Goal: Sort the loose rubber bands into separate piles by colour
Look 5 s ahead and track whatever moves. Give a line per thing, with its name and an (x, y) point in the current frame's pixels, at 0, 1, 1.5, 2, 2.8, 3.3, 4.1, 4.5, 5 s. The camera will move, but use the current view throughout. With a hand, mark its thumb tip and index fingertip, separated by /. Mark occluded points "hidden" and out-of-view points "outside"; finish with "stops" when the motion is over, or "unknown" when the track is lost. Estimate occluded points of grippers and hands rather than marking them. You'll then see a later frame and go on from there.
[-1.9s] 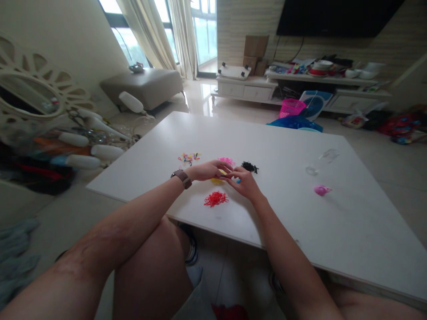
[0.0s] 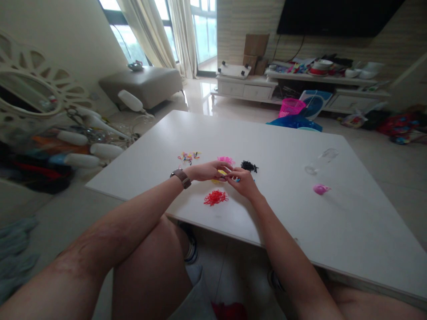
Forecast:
left hand: (226, 180)/(232, 172) (227, 180)/(232, 172) (227, 181)/(232, 173) (227, 181)/(232, 173) (226, 176)/(231, 168) (191, 152)/(193, 146) (181, 171)/(177, 167) stops
right hand: (226, 178)/(223, 178) (226, 177)/(224, 179) (226, 177)/(224, 179) (226, 177)/(224, 179) (259, 167)/(258, 167) (256, 168)/(256, 169) stops

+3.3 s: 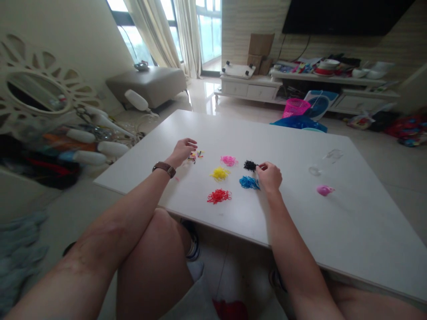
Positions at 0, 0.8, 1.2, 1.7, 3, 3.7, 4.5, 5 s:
left hand: (195, 151)/(197, 145) (184, 169)/(181, 166) (185, 169)/(181, 164) (184, 170)/(181, 166) (186, 167)/(183, 166) (185, 164)/(184, 164) (194, 166)/(192, 166) (194, 167)/(193, 165)

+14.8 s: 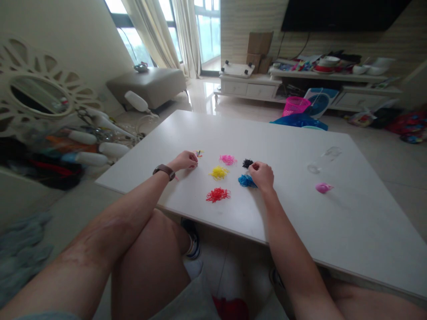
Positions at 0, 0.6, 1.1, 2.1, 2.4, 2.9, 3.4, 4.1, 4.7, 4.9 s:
pink rubber band: hidden hidden hidden (194, 162) (186, 170) (181, 176) (177, 178) (179, 177) (192, 165) (205, 160)
left hand: (196, 166)/(197, 164) (197, 166)/(197, 164) (195, 166)/(197, 164) (196, 163)/(194, 162) (186, 171)/(184, 169) (180, 176)/(180, 175) (175, 178)/(174, 176) (176, 177)/(176, 178) (193, 166)/(192, 166) (207, 161)/(204, 160)

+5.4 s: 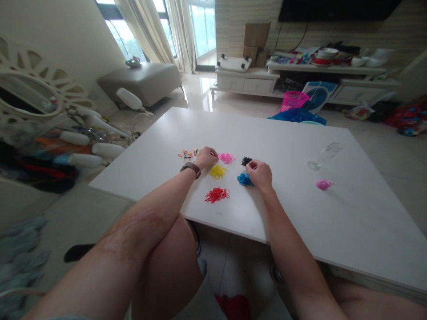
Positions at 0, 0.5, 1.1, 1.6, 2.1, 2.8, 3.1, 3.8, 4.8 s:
pink rubber band: (218, 159) (220, 160) (223, 163) (233, 158) hidden hidden hidden hidden hidden
black rubber band: (195, 164) (195, 164) (195, 164) (195, 164) (195, 164) (195, 164) (195, 164) (198, 162) (220, 169)
left hand: (217, 161)/(217, 159) (220, 162)/(220, 159) (221, 167)/(224, 163) (195, 158)/(198, 156) (190, 164)/(193, 160) (187, 163)/(190, 162) (192, 161)/(192, 159) (196, 165)/(196, 167) (220, 172)/(219, 172)
right hand: (248, 166)/(247, 168) (240, 168)/(239, 170) (225, 167)/(222, 166) (235, 159)/(233, 161) (238, 159)/(237, 157) (242, 162)/(239, 160) (242, 162)/(239, 161) (240, 162)/(238, 163) (224, 171)/(221, 171)

